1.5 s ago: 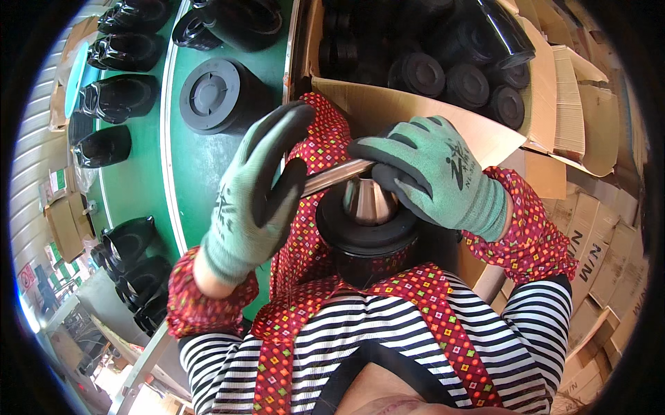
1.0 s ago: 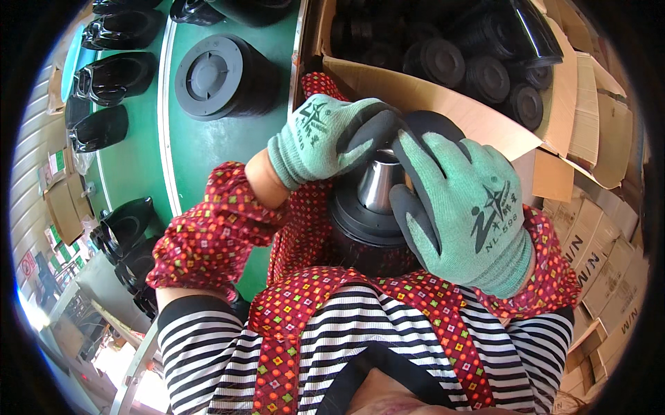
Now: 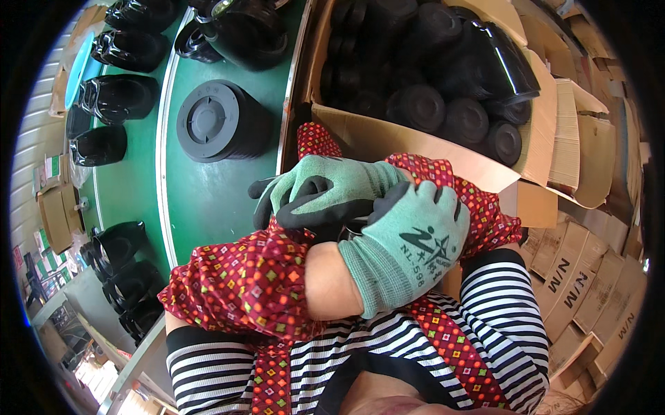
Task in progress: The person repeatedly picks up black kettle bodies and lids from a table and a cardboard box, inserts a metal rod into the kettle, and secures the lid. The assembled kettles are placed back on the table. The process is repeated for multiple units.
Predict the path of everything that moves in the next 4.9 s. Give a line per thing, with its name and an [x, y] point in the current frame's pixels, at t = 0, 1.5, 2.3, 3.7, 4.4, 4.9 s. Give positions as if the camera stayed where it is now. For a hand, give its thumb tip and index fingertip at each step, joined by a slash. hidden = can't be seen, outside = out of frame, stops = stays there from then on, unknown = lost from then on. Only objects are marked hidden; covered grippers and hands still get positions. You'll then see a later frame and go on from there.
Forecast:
metal T-handle wrench: [359, 221] hidden [333, 233] [182, 307] stops
glossy black kettle body: [360, 304] [360, 304] [360, 304] [121, 140] [124, 129] [124, 129]
glossy black kettle body: [120, 244] [120, 244] [120, 244] [120, 244] [117, 237] [191, 291]
left hand: [442, 255]/[442, 213] [370, 253]/[347, 187] [317, 218]/[332, 162] [127, 137]/[131, 142] [128, 231]/[116, 237] [231, 317]/[211, 312]
right hand: [289, 225]/[290, 229] [358, 195]/[351, 177] [396, 211]/[391, 154] [266, 222]/[249, 205] [258, 225]/[242, 211] [193, 276]/[197, 241]

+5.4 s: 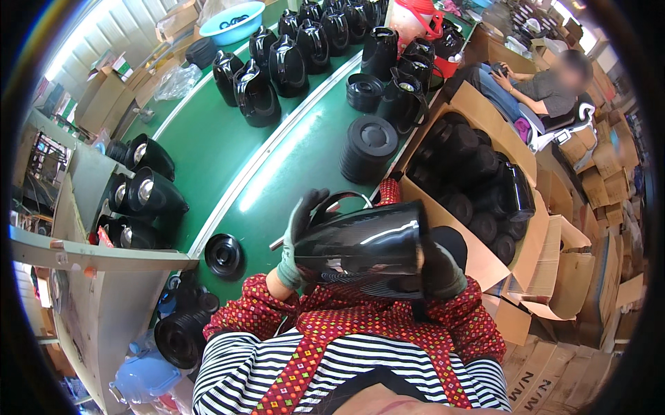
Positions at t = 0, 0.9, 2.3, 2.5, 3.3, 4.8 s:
metal T-handle wrench: [279, 244] hidden hidden hidden hidden [307, 222]
glossy black kettle body: [359, 249] [323, 222] [419, 273] [419, 264] [414, 265] [423, 277]
round black plastic lid: [373, 137] [385, 168] [455, 274] [459, 273] [464, 279] [423, 247]
left hand: [337, 253]/[311, 192] [318, 235]/[325, 211] [377, 259]/[386, 241] [381, 260]/[385, 219] [373, 244]/[383, 213] [288, 238]/[293, 213]
right hand: [420, 239]/[386, 237] [377, 199]/[389, 138] [464, 221]/[416, 228] [474, 259]/[458, 219] [476, 280]/[467, 224] [433, 246]/[436, 235]

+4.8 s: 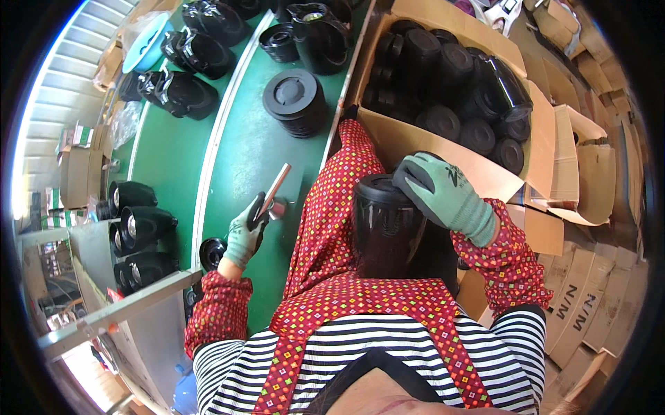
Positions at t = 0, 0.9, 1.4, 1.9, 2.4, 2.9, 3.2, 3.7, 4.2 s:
metal T-handle wrench: [274, 197] [334, 180] [401, 163] [403, 153] [396, 160] [411, 155] [443, 151] [392, 149] [398, 146]
glossy black kettle body: [388, 230] [395, 217] [399, 209] [399, 209] [399, 209] [399, 209] hidden hidden hidden
round black plastic lid: [387, 189] [402, 185] [413, 183] [413, 183] [413, 183] [413, 183] [413, 183] [413, 183] hidden
left hand: [265, 219]/[260, 193] [423, 238]/[458, 190] [346, 198]/[367, 209] [394, 173]/[395, 132] [380, 153]/[391, 133] [386, 183]/[399, 156] [438, 194]/[458, 151] [440, 235]/[453, 210] [397, 164]/[394, 118]
right hand: [399, 185]/[401, 169] [378, 169]/[372, 139] [393, 180]/[389, 149] [392, 188]/[395, 146] [425, 192]/[405, 142] [392, 93]/[364, 103] [346, 149]/[338, 162] [375, 168]/[364, 139] [405, 193]/[393, 156]

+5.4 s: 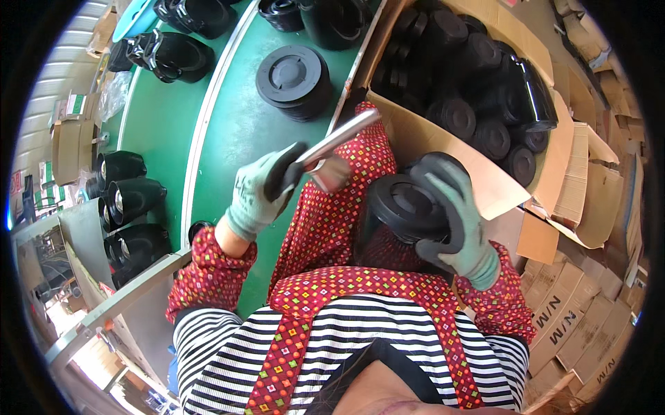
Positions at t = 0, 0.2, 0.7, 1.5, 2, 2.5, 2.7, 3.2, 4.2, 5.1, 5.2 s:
metal T-handle wrench: [332, 150] [275, 175] [271, 182] [263, 197] stops
glossy black kettle body: [400, 239] [388, 238] [268, 191] [140, 105] [142, 95] stops
glossy black kettle body: [135, 199] [135, 199] [135, 199] [135, 199] [133, 201] [239, 198] [294, 208] [279, 215] [315, 228] [360, 295] [351, 304]
round black plastic lid: [289, 74] [289, 74] [289, 74] [289, 74] [289, 74] [289, 74] [289, 74] [289, 74] [387, 223] [449, 276] [452, 285]
left hand: [303, 169]/[305, 144] [264, 203]/[255, 182] [261, 255]/[245, 223] [144, 111]/[132, 123] [144, 196]/[128, 203] [247, 253]/[231, 236] [233, 235]/[188, 198] [292, 232]/[266, 178] [345, 240]/[344, 185] [311, 285]/[285, 271] [310, 286]/[275, 246]
right hand: [411, 240]/[420, 173] [408, 225]/[410, 190] [340, 131]/[301, 128] [312, 196]/[293, 183] [308, 192]/[297, 179] [247, 194]/[254, 147] [349, 198]/[324, 163] [312, 190]/[295, 181] [367, 281]/[375, 173] [466, 216]/[389, 204] [488, 234]/[396, 237]

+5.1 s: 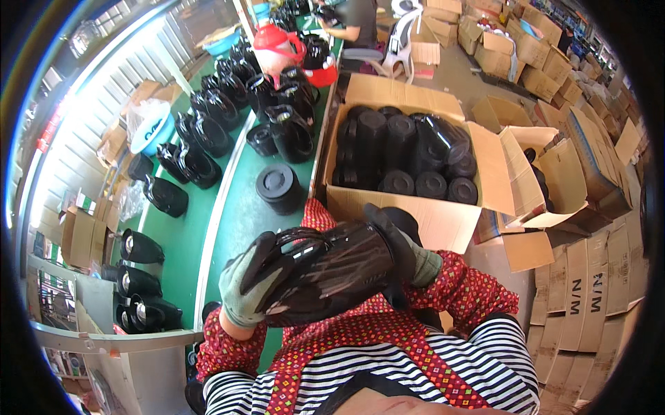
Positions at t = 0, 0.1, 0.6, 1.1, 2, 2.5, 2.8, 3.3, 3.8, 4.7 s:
metal T-handle wrench: [263, 266] [263, 266] [263, 266] [263, 266] [263, 266] [263, 266] [263, 266] [263, 258] [263, 231] hidden
glossy black kettle body: [327, 272] [320, 272] [326, 282] [329, 282] [320, 275] [341, 259] [361, 256] [346, 277] [348, 254] [348, 254]
round black plastic lid: [395, 254] [391, 249] [401, 267] [403, 274] [377, 260] [395, 242] [389, 211] [365, 219] [335, 230] [335, 230]
left hand: [296, 281]/[274, 254] [294, 279]/[269, 244] [288, 276]/[281, 249] [285, 261]/[284, 244] [309, 264]/[309, 242] [276, 247]/[290, 229] [319, 298]/[316, 273] [260, 275]/[243, 250] [251, 258]/[246, 230] [327, 213]/[349, 208]
right hand: [376, 201]/[337, 222] [388, 199]/[339, 228] [401, 260]/[379, 219] [385, 293]/[385, 218] [357, 297]/[351, 241] [385, 226]/[378, 210] [364, 215]/[348, 201] [318, 245]/[313, 234] [315, 205]/[306, 192] [344, 220]/[333, 204]

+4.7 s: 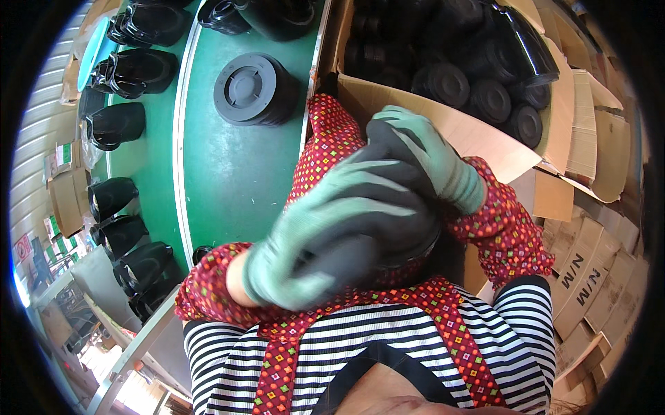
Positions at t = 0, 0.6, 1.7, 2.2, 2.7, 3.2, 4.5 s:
metal T-handle wrench: hidden hidden [373, 179] [401, 169] [384, 173] [368, 178] [258, 191]
glossy black kettle body: [403, 270] [403, 270] [403, 270] [403, 270] hidden hidden [372, 248]
round black plastic lid: [416, 244] [416, 244] [416, 244] [416, 244] [416, 244] [416, 244] [400, 231]
left hand: [363, 249]/[407, 220] [393, 272]/[423, 241] [349, 163]/[373, 132] [377, 223]/[399, 194] [465, 227]/[485, 165] [459, 271]/[480, 237] [279, 193]/[261, 159]
right hand: [376, 160]/[360, 133] [379, 168]/[364, 138] [407, 220]/[390, 142] [436, 146]/[411, 118] [325, 183]/[301, 189] [338, 192]/[308, 165] [405, 228]/[408, 180]

